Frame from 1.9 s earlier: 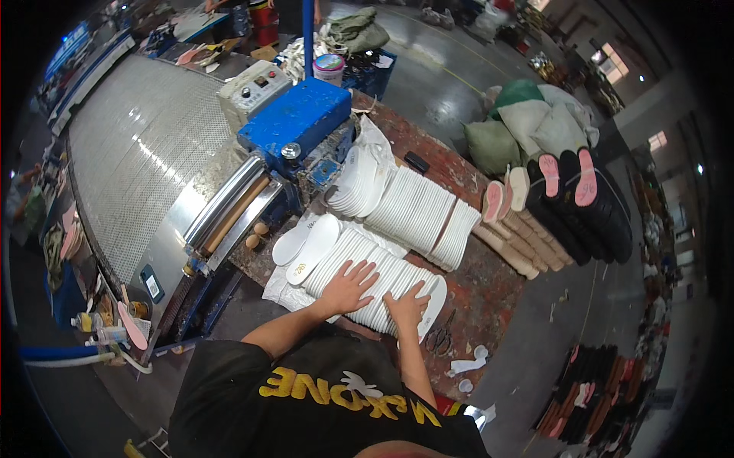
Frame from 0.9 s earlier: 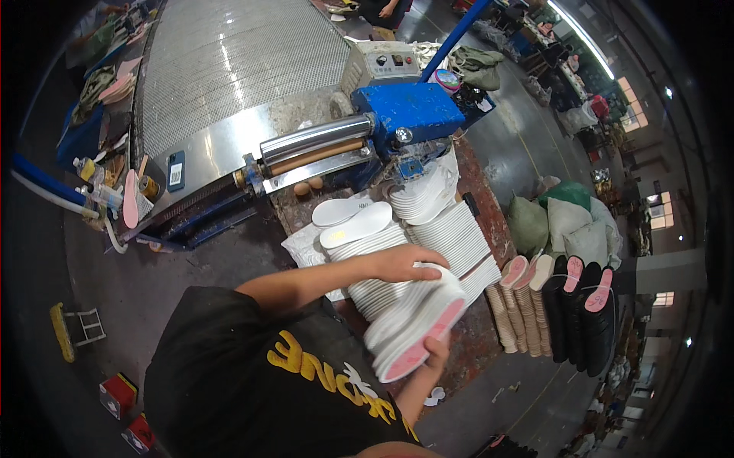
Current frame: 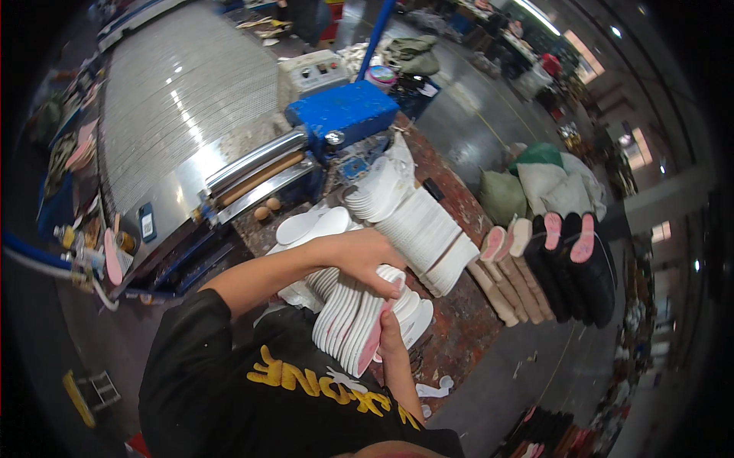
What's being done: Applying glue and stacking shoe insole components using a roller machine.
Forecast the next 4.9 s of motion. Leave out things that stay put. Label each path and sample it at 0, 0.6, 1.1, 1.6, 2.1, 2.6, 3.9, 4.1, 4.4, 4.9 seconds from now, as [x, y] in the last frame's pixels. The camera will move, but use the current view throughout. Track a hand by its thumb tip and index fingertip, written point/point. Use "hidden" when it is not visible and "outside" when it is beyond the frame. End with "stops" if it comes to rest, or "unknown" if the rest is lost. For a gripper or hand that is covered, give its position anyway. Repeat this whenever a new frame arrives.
stack of white insoles with pink undersides: [356, 321] [354, 311] [362, 327] [370, 319] [344, 331] [347, 334] [346, 275] [351, 268] [368, 265] [357, 301]
left hand: [388, 298]/[385, 274] [392, 287]/[377, 265] [406, 333]/[402, 290] [378, 318]/[397, 289] [337, 333]/[340, 327] [340, 340]/[345, 330] [315, 261]/[325, 228] [338, 260]/[336, 223] [357, 270]/[355, 221] [365, 304]/[366, 278]
right hand: [388, 313]/[367, 294] [374, 324]/[353, 306] [373, 327]/[364, 301] [364, 321]/[382, 293] [410, 316]/[371, 306] [381, 392]/[338, 336] [348, 293]/[364, 259] [343, 296]/[380, 259] [348, 299]/[390, 264] [362, 311]/[371, 304]

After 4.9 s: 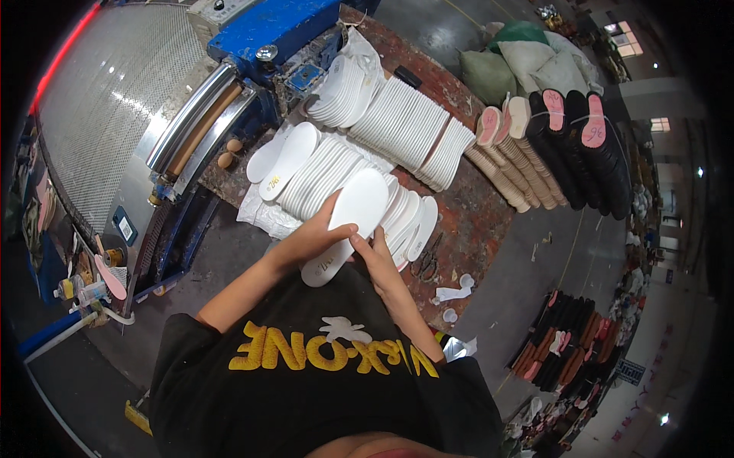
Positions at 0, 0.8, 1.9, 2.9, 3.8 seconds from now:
stack of white insoles with pink undersides: [347, 223] [283, 154] [299, 162] [299, 169] [322, 150]
stack of white insoles with pink undersides: [446, 155] [446, 155] [446, 155] [450, 148] [410, 213]
left hand: [355, 227]/[350, 195] [285, 150]/[282, 137] [303, 159]/[303, 147] [290, 155]/[286, 149] [346, 166]/[354, 136]
right hand: [355, 233]/[365, 219] [334, 255]/[336, 241] [339, 259]/[341, 245] [426, 160]/[459, 165] [441, 263]/[430, 229]

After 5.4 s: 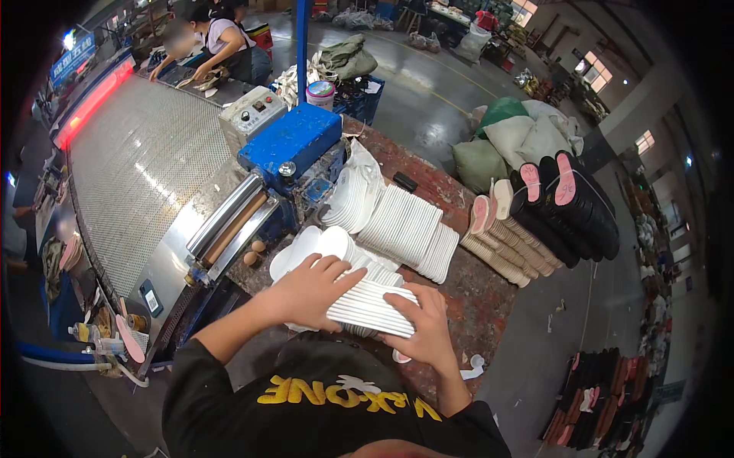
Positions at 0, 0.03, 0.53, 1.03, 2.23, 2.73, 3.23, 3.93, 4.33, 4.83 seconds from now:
stack of white insoles with pink undersides: [361, 305] [361, 304] [387, 313] [393, 300] [268, 126] [273, 121] stops
left hand: [343, 321]/[365, 268] [340, 325]/[362, 273] [340, 329]/[341, 274] [353, 310]/[350, 256] [268, 112]/[256, 126] [257, 124]/[256, 112] [345, 309]/[343, 307] [345, 313]/[345, 311] [348, 312]/[348, 309] [369, 302]/[368, 296]
right hand: [389, 333]/[394, 296] [389, 335]/[392, 298] [426, 321]/[415, 288] [421, 361]/[402, 301] [388, 325]/[386, 319] [416, 275]/[426, 264] [420, 267]/[453, 261] [423, 272]/[454, 258] [416, 271]/[452, 259] [422, 270]/[455, 259]

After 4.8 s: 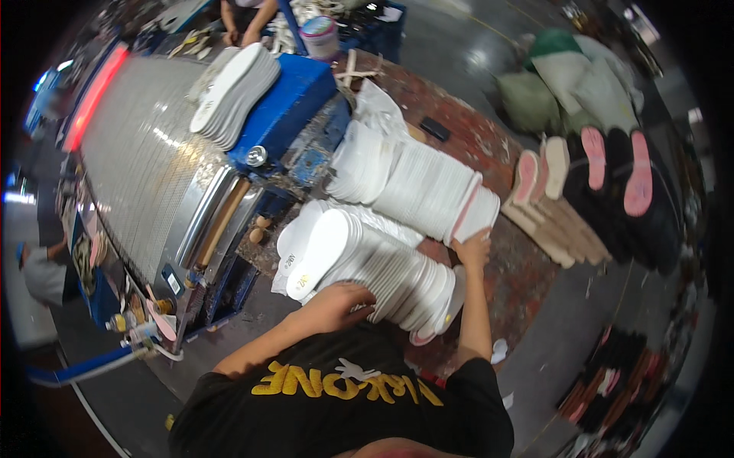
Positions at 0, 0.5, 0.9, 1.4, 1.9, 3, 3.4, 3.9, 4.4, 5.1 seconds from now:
stack of white insoles with pink undersides: [235, 95] [235, 95] [235, 95] [235, 95] [235, 95] [235, 95] [235, 95] [235, 95] [273, 91] [271, 91]
stack of white insoles with pink undersides: [478, 215] [499, 233] [421, 320] [405, 331] [357, 313] [272, 233] [250, 268] [361, 261] [340, 87] [336, 94]
left hand: [368, 309]/[369, 301] [358, 309]/[360, 301] [374, 306]/[396, 280] [360, 351]/[375, 315] [378, 426]/[370, 385] [306, 337]/[296, 304] [241, 348]/[260, 284] [264, 289]/[285, 280] [241, 66]/[263, 69] [244, 63]/[267, 68]
right hand: [452, 240]/[492, 228] [488, 256]/[519, 241] [468, 356]/[457, 327] [412, 368]/[403, 329] [389, 369]/[383, 323] [355, 307]/[318, 280] [377, 383]/[352, 334] [389, 265]/[355, 216] [315, 41]/[303, 53] [296, 54]/[349, 66]

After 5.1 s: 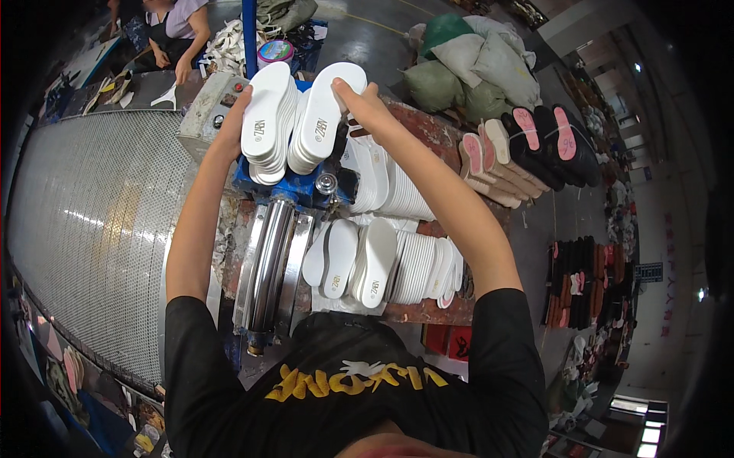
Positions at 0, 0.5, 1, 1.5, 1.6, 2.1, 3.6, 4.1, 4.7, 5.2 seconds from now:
stack of white insoles with pink undersides: [268, 120] [271, 119] [285, 116] [272, 117] [262, 103] [271, 120] stops
stack of white insoles with pink undersides: [323, 117] [317, 112] [323, 115] [328, 113] [332, 97] [337, 113] [319, 120] stops
white insole with pink underside: hidden hidden hidden hidden hidden [329, 107] [201, 225] [143, 204] [134, 160] [134, 160]
white insole with pink underside: hidden hidden hidden hidden hidden hidden [372, 245] [408, 255] [343, 278] [274, 284]
left hand: [254, 89]/[270, 95] [259, 96]/[270, 98] [265, 96]/[273, 98] [265, 118]/[232, 92] [283, 135]/[262, 99] [323, 168]/[318, 129] [186, 258]/[191, 229] [123, 215]/[136, 208] [151, 182]/[153, 177] [242, 290]/[255, 246]
right hand: [336, 81]/[364, 91] [324, 95]/[335, 108] [302, 113]/[351, 73] [322, 106]/[352, 84] [324, 114]/[353, 87] [336, 134]/[361, 95] [384, 264]/[408, 264] [421, 282]/[442, 281] [386, 315]/[406, 290] [330, 293]/[340, 259]

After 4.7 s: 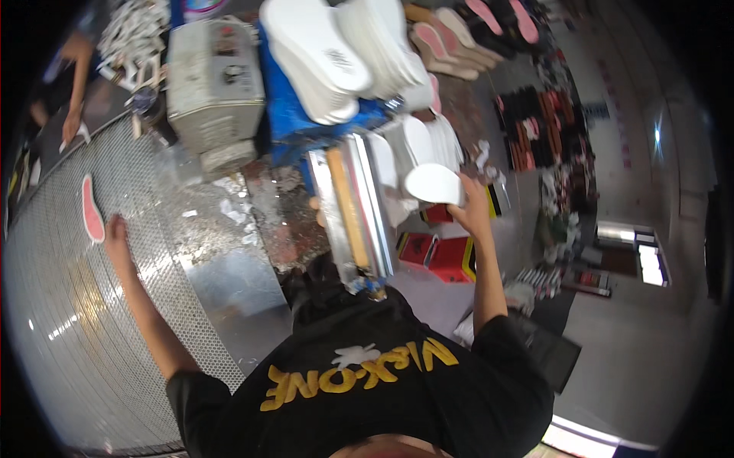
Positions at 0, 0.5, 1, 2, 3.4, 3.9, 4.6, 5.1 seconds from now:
white insole with pink underside: [436, 184] [430, 223] [300, 273] [154, 394] [149, 402] stops
white insole with pink underside: hidden [432, 152] [413, 141] [423, 130] [316, 229] [226, 336] [212, 364] [212, 366]
white insole with pink underside: hidden hidden hidden hidden [418, 151] [410, 139] [426, 173] [426, 173]
white insole with pink underside: [389, 27] [389, 27] [389, 27] [389, 27] [389, 27] [389, 27] [388, 30] [440, 33]
left hand: [122, 222]/[118, 216] [337, 249]/[333, 197] [270, 268]/[251, 236] [157, 383]/[157, 374] [294, 243]/[288, 207] [231, 332]/[217, 320] [208, 360]/[207, 355] [204, 356]/[206, 350]
right hand: [452, 203]/[461, 176] [407, 205]/[403, 171] [405, 161]/[427, 148] [413, 148]/[431, 141] [417, 166]/[428, 147] [404, 149]/[414, 135] [404, 57]/[418, 48] [491, 72]/[486, 61]

